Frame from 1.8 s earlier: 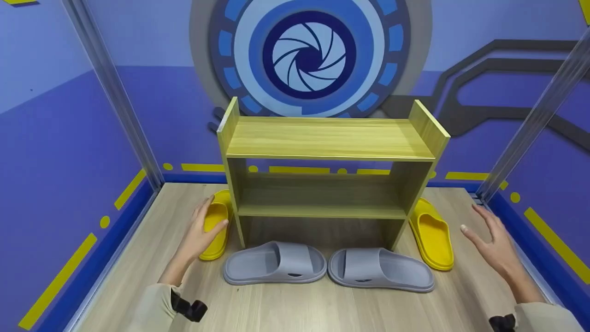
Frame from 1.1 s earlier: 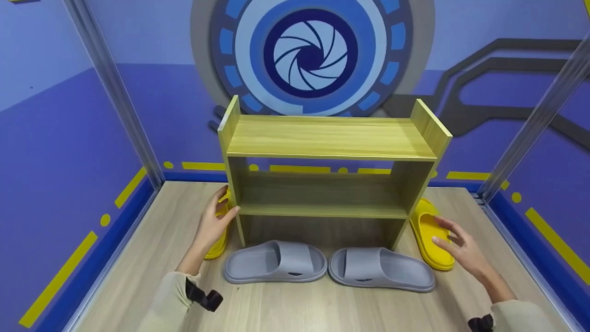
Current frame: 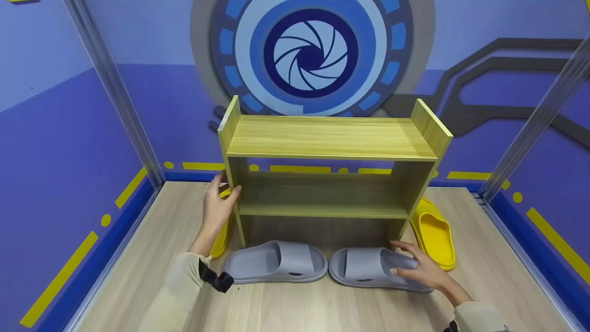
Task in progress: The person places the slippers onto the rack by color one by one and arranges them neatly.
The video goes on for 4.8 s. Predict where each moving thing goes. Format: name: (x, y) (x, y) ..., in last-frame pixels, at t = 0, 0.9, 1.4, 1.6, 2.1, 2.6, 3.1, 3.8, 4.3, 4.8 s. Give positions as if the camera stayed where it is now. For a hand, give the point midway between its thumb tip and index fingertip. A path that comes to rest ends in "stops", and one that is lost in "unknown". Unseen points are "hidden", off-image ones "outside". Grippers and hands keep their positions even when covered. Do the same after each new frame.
gray slipper: (381, 270) (381, 270) (382, 272) (382, 273) (384, 272) (389, 267) (393, 260) (398, 250) (401, 240) (405, 228)
right hand: (395, 258) (383, 268) (385, 270) (385, 271) (388, 269) (393, 263) (395, 256) (401, 247) (404, 237) (409, 227)

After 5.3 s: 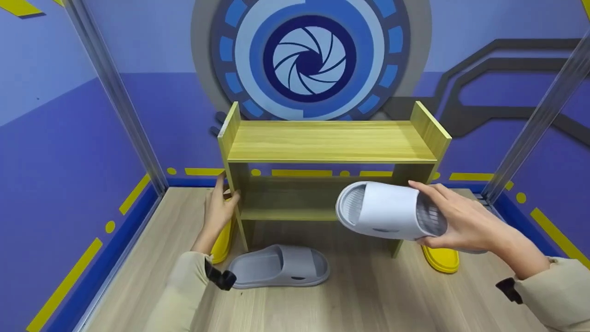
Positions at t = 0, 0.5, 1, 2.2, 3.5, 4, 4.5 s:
gray slipper: (408, 216) (408, 198) (408, 182) (387, 152) (374, 141) (368, 138) (364, 137)
right hand: (416, 216) (422, 200) (416, 180) (387, 137) (374, 125) (368, 121) (364, 120)

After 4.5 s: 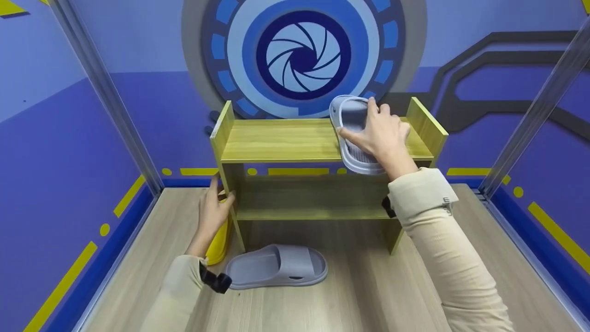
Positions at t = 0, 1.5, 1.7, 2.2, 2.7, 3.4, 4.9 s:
left hand: (233, 185) (233, 184) (232, 184) (233, 185) (233, 185) (234, 190) (272, 264)
right hand: (359, 117) (441, 126) (437, 142) (421, 182) (415, 199) stops

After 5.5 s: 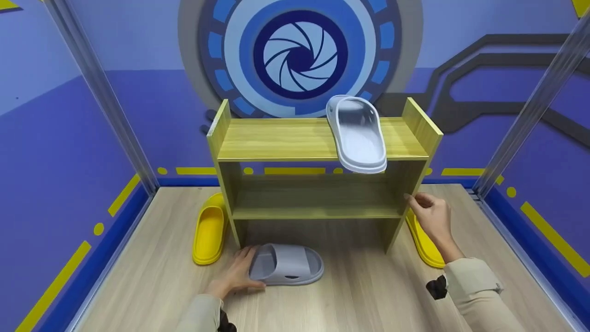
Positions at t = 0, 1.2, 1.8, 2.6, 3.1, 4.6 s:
gray slipper: (272, 266) (273, 267) (276, 269) (280, 265) (284, 260) (293, 241)
left hand: (266, 267) (263, 271) (265, 271) (268, 267) (270, 261) (278, 241)

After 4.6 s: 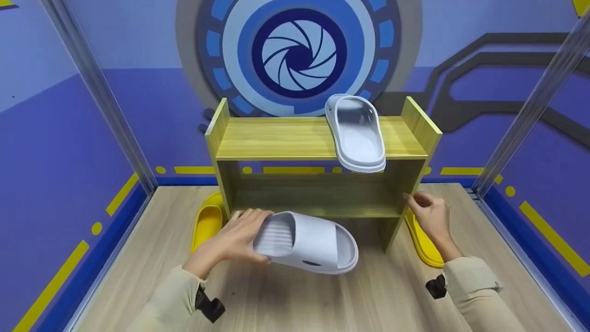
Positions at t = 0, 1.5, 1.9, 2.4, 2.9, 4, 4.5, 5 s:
gray slipper: (291, 241) (283, 209) (275, 193) (268, 169) (264, 156) (271, 142) stops
left hand: (276, 240) (262, 210) (253, 197) (246, 177) (247, 165) (261, 153) (257, 155) (242, 166)

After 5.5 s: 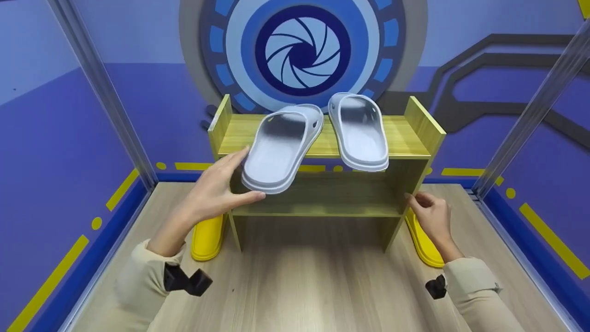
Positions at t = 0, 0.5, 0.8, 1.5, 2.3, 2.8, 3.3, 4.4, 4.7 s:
gray slipper: (282, 148) (296, 140) (299, 135) (302, 128) stops
left hand: (261, 173) (285, 165) (291, 160) (295, 152) (300, 152) (293, 151) (239, 153) (209, 212) (211, 226)

